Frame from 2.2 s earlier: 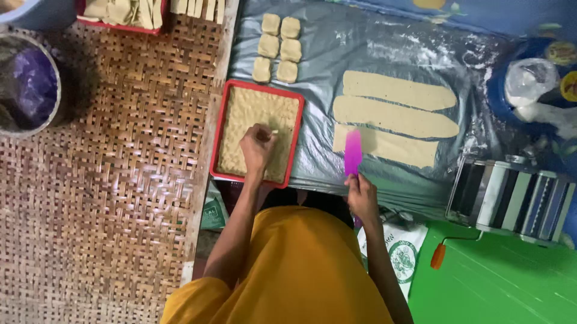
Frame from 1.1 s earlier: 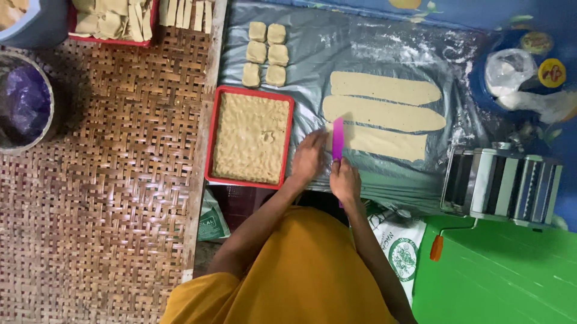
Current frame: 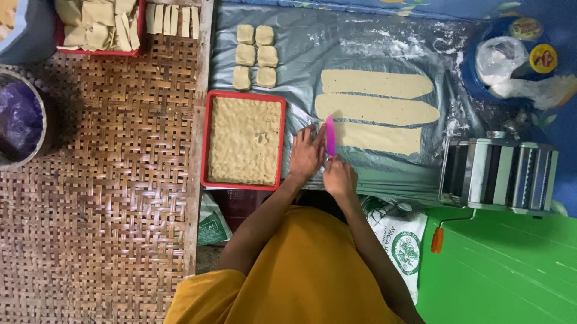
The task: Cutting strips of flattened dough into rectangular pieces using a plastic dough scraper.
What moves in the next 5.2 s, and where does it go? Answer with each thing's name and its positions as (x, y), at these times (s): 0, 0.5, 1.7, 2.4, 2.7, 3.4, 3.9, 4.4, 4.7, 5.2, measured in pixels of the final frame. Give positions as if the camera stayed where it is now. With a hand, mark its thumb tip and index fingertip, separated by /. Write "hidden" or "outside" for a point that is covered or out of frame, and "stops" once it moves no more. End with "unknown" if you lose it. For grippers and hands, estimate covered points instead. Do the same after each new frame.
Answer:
pink plastic dough scraper: (331, 142) (329, 142) (342, 163) (339, 141) (337, 141) (337, 141) (335, 149) (338, 168) (349, 158) (345, 142)
left hand: (321, 145)/(325, 127) (320, 147)/(325, 129) (328, 147)/(335, 129) (332, 145)/(333, 128) (332, 145)/(334, 128) (332, 146)/(334, 126) (332, 145)/(334, 127) (330, 147)/(334, 125) (335, 149)/(339, 127) (339, 150)/(340, 129)
right hand: (328, 161)/(332, 165) (326, 159)/(327, 166) (342, 180)/(344, 187) (337, 157)/(341, 164) (336, 158)/(340, 163) (331, 157)/(335, 163) (330, 166)/(332, 175) (336, 183)/(337, 192) (348, 174)/(349, 180) (342, 157)/(345, 163)

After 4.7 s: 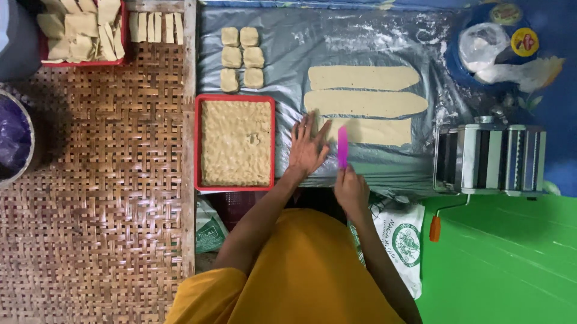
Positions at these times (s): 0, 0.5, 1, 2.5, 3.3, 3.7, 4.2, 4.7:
pink plastic dough scraper: (343, 153) (338, 137) (336, 137) (346, 144) (343, 137) (342, 137) (343, 140) (344, 155)
right hand: (342, 168)/(344, 174) (336, 153)/(340, 158) (334, 152)/(338, 157) (345, 159)/(348, 165) (342, 152)/(344, 159) (341, 152)/(344, 158) (340, 156)/(344, 165) (341, 171)/(345, 179)

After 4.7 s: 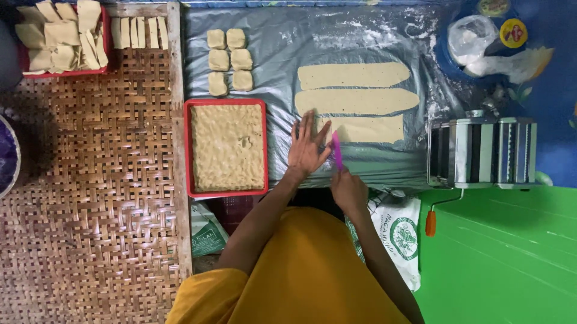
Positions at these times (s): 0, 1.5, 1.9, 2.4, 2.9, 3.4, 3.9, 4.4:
pink plastic dough scraper: (338, 156) (339, 136) (339, 134) (339, 132) (340, 143) (341, 152) (349, 135) (347, 133)
right hand: (336, 172)/(340, 179) (340, 150)/(341, 158) (338, 149)/(341, 156) (336, 148)/(336, 159) (336, 160)/(338, 169) (337, 170)/(340, 178) (350, 151)/(350, 158) (347, 149)/(348, 156)

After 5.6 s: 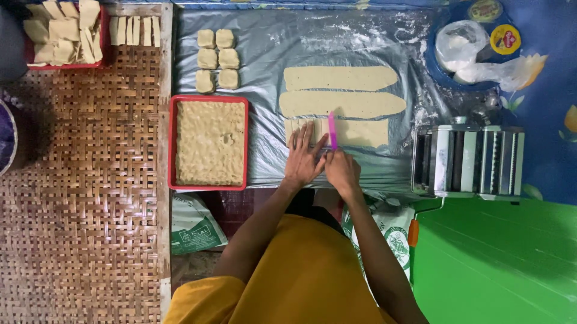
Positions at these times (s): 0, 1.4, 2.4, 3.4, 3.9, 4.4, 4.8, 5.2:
pink plastic dough scraper: (333, 137) (332, 139) (332, 144) (332, 140) (329, 153) (328, 159) (326, 151) (326, 140)
left hand: (326, 157)/(329, 136) (326, 157)/(328, 137) (326, 156)/(328, 136) (324, 154)/(322, 135) (321, 154)/(319, 134) stops
right hand: (328, 153)/(331, 162) (329, 152)/(329, 164) (326, 158)/(331, 167) (331, 155)/(332, 165) (329, 168)/(331, 174) (328, 172)/(332, 181) (324, 165)/(325, 178) (324, 153)/(325, 166)

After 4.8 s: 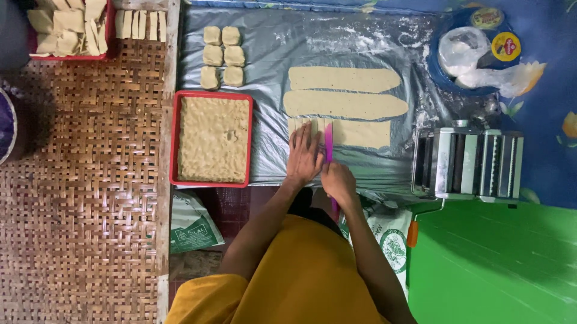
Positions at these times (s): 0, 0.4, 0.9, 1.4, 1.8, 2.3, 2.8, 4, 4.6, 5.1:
pink plastic dough scraper: (328, 149) (328, 138) (327, 156) (345, 168) (349, 156) (344, 139) (343, 136) (341, 154) (341, 139) (340, 135)
left hand: (322, 152)/(321, 133) (321, 152)/(319, 133) (320, 149)/(319, 133) (321, 151)/(318, 138) (325, 154)/(331, 138) (334, 152)/(338, 131) stops
right hand: (326, 163)/(326, 176) (326, 151)/(327, 165) (326, 170)/(329, 180) (342, 183)/(342, 188) (349, 171)/(351, 174) (343, 153)/(344, 157) (338, 151)/(343, 156) (335, 176)/(338, 177) (333, 152)/(328, 164) (333, 148)/(330, 158)

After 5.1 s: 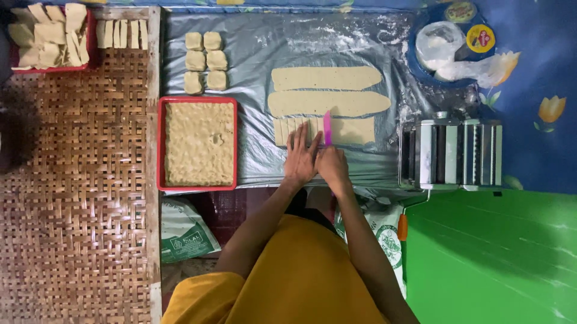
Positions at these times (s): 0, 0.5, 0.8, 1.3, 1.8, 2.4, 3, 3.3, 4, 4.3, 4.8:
pink plastic dough scraper: (327, 134) (336, 137) (333, 134) (334, 135) (333, 135) (333, 135) (333, 134) (333, 134) (333, 139) (333, 152) (331, 134)
right hand: (320, 147)/(318, 158) (336, 152)/(336, 161) (333, 147)/(333, 157) (333, 150)/(335, 157) (329, 156)/(331, 160) (327, 154)/(331, 160) (330, 150)/(332, 159) (330, 151)/(331, 160) (332, 155)/(333, 162) (331, 167)/(331, 177) (328, 151)/(323, 163)

